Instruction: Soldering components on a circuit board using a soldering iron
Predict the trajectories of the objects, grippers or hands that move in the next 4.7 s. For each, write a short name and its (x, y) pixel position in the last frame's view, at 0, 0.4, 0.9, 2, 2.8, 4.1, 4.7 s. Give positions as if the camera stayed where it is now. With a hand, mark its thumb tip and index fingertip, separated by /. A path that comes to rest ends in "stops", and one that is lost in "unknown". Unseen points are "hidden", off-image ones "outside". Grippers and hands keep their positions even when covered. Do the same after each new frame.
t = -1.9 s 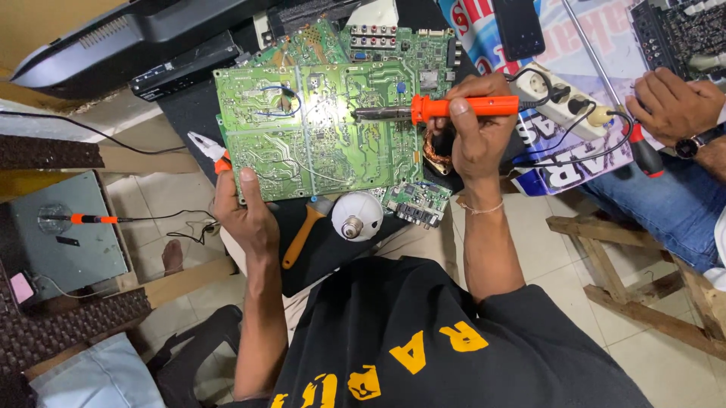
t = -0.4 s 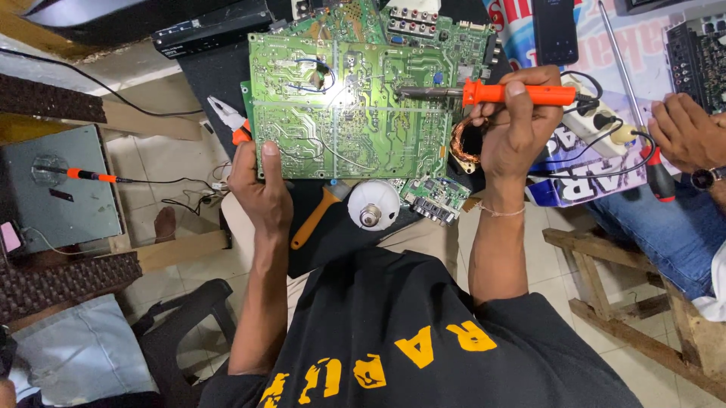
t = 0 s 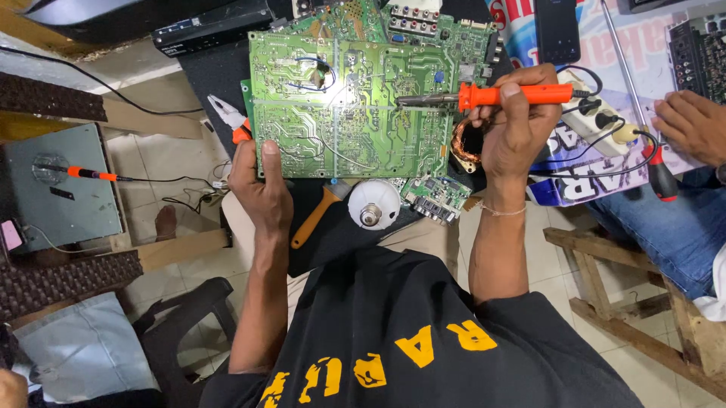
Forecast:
orange-handled soldering iron: (483, 97) (483, 97) (486, 97) (496, 97) (498, 92) stops
left hand: (267, 146)/(266, 172) (267, 146)/(266, 172) (267, 146)/(268, 172) (257, 161)/(270, 180) (254, 167)/(268, 158) (280, 107)/(263, 90) (298, 87)/(286, 92)
right hand: (506, 83)/(510, 88) (507, 82)/(509, 86) (511, 80)/(513, 89) (524, 83)/(523, 91) (528, 78)/(518, 79) (535, 76)/(525, 80) (531, 80)/(523, 90)

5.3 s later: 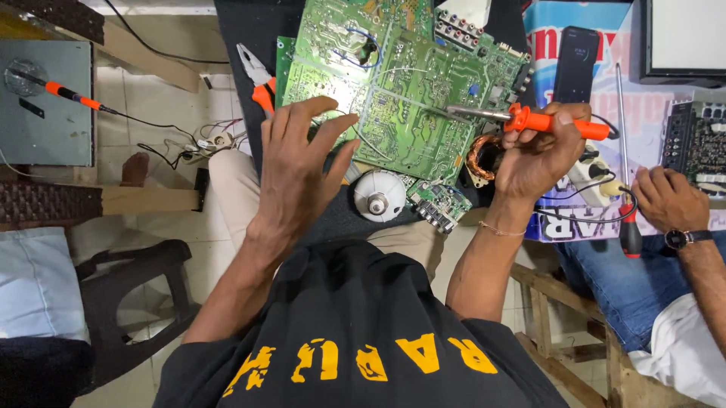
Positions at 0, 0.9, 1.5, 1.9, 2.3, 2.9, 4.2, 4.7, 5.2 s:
orange-handled soldering iron: (528, 120) (493, 136) (478, 145) stops
thin silver solder wire: (361, 136) (367, 150) stops
left hand: (354, 139)/(352, 118) (362, 145)/(365, 138) (359, 143)/(357, 145) (358, 142)/(356, 144) stops
right hand: (562, 114)/(552, 122) (519, 121)/(522, 125) (496, 133)/(497, 131) (495, 133)/(496, 132) (494, 134)/(496, 133) (494, 132)/(494, 131) (498, 136)/(500, 132) (492, 137)/(493, 132) (491, 134)/(492, 131)

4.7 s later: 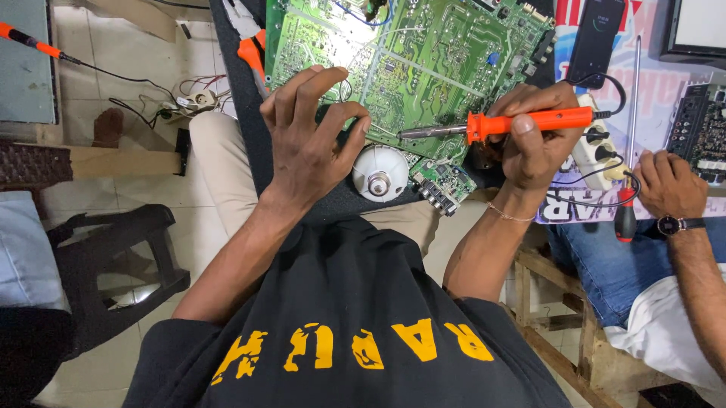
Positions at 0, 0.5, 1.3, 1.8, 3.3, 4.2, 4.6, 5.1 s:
right hand: (519, 116)/(518, 110) (518, 113)/(516, 109) (521, 111)/(523, 108) (519, 115)/(519, 111) (530, 105)/(534, 101) (523, 113)/(520, 111) (524, 109)/(522, 108) (526, 105)/(524, 104)

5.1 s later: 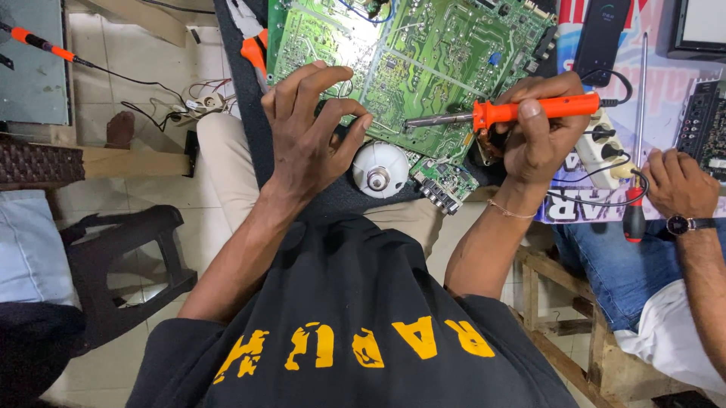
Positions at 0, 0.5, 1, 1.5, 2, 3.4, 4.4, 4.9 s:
orange-handled soldering iron: (500, 113) (507, 108) (513, 105) (516, 103) (520, 102) stops
left hand: (366, 112)/(363, 110) (360, 107)/(358, 110) (358, 109)/(360, 102) (356, 106)/(358, 104) stops
right hand: (524, 99)/(523, 99) (537, 91)/(538, 93) (546, 86)/(545, 91) (550, 85)/(549, 90) (555, 85)/(550, 90) stops

